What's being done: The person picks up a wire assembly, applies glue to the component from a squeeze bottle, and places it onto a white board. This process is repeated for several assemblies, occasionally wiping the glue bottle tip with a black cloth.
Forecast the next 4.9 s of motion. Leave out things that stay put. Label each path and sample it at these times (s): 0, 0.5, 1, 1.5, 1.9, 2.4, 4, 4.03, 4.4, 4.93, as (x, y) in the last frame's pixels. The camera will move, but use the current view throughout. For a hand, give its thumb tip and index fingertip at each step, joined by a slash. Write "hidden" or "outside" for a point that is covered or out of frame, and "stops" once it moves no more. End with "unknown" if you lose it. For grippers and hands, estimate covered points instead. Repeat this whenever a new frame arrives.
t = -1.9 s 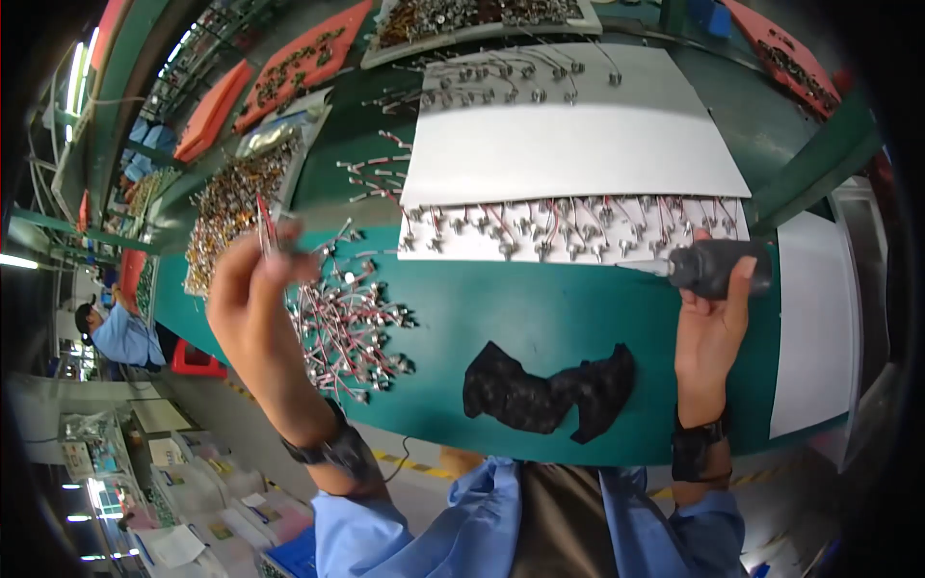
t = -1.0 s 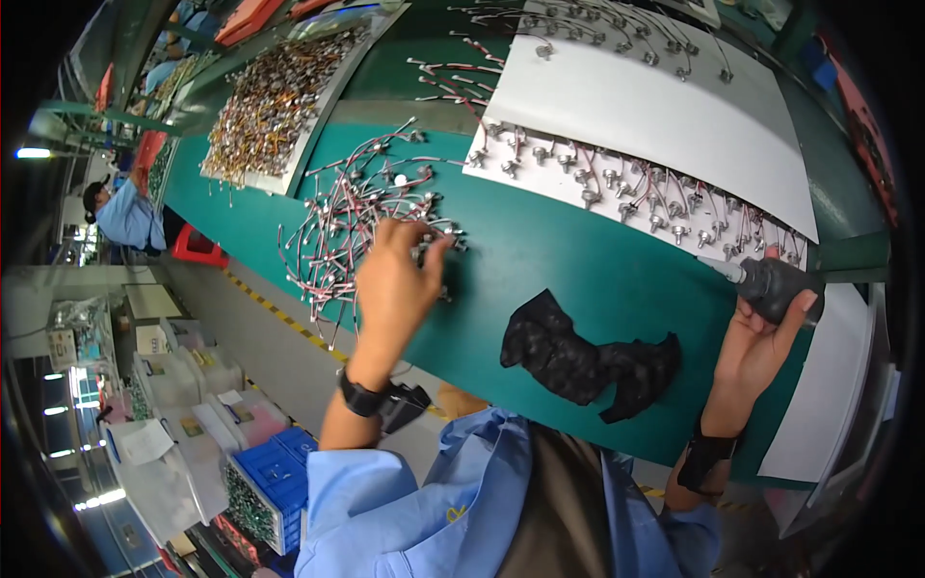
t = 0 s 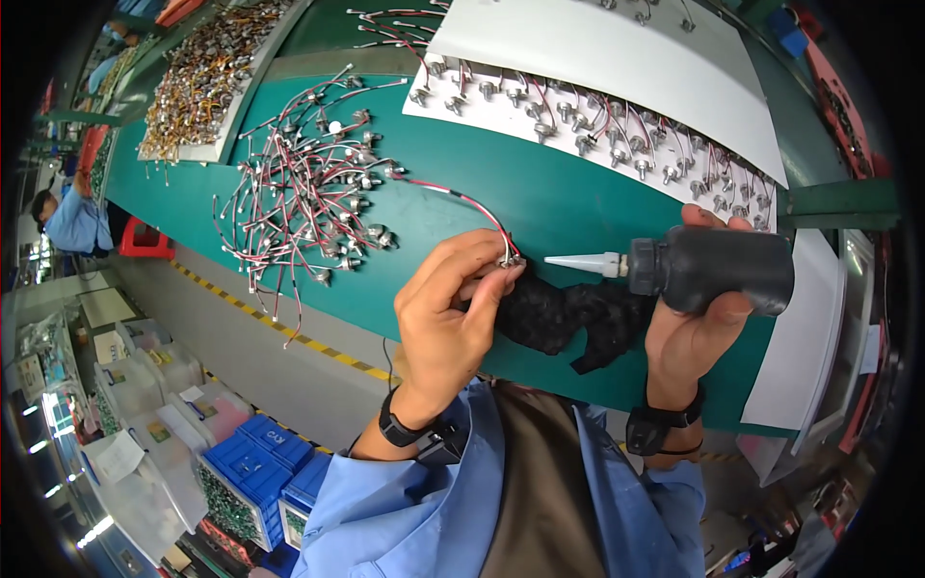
dark squeeze glue bottle: (715, 270) (694, 286) (696, 286) (700, 284) (699, 279) (723, 252) (787, 264) (788, 266) (796, 266) (796, 268)
wire assembly with metal component: (507, 251) (521, 259) (522, 261) (522, 262) (520, 263) (514, 261) outside outside outside (672, 26)
left hand: (500, 269)/(497, 250) (511, 275)/(511, 254) (514, 277)/(514, 255) (510, 281)/(512, 257) (509, 283)/(508, 260) (508, 282)/(507, 256) outside outside (676, 20)/(667, 10) (619, 19)/outside
right hand: (753, 307)/(733, 211) (705, 364)/(720, 226) (703, 353)/(721, 225) (708, 336)/(722, 222) (715, 324)/(715, 217) (761, 273)/(738, 209) (823, 280)/(802, 246) stops

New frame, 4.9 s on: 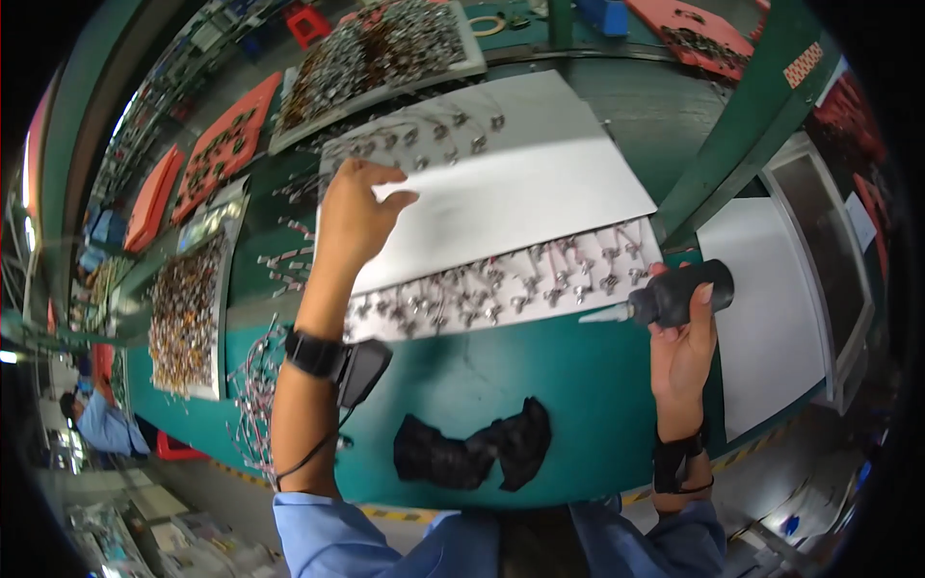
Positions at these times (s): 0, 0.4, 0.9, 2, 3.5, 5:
dark squeeze glue bottle: (679, 295) (632, 305) (526, 333) (518, 346) (501, 420) (482, 437)
wire assembly with metal component: hidden hidden (341, 438) (389, 429) (390, 450) hidden
left hand: (408, 198)/(396, 181) (322, 455)/(316, 451) (353, 437)/(339, 436) (387, 440)/(380, 418) (392, 461)/(385, 449) unknown
right hand: (710, 288)/(678, 264) (668, 290)/(632, 258) (552, 315)/(525, 294) (543, 316)/(505, 316) (525, 445)/(497, 357) (480, 480)/(490, 370)

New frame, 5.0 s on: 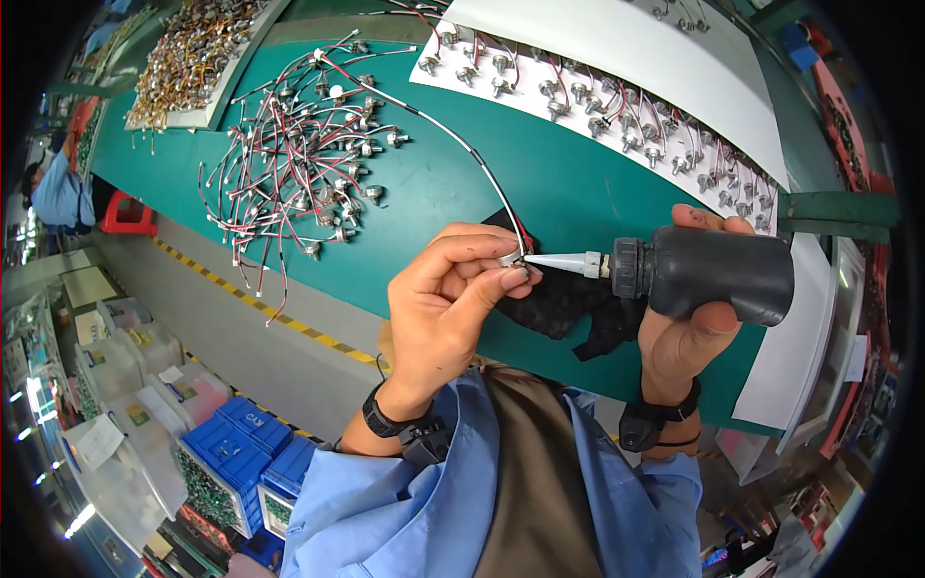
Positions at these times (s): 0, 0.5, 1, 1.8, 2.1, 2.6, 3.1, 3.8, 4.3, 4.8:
dark squeeze glue bottle: (710, 275) (711, 272) (711, 272) (739, 234) (762, 228) (786, 254) (785, 259) (763, 208) (739, 206) (750, 211)
wire assembly with metal component: hidden (516, 256) (511, 258) (508, 251) (542, 40) (724, 31) (717, 50) stops
wire assembly with metal component: hidden hidden hidden hidden hidden hidden hidden hidden (340, 197) (132, 80)
right hand: (727, 327)/(726, 207) (728, 328)/(729, 207) (731, 324)/(729, 206) (785, 261)/(749, 189) (802, 240)/(776, 206) (814, 272)/(797, 243) (811, 272)/(791, 243) (804, 216)/(773, 181) (781, 210)/(752, 184) (789, 215)/(755, 186)

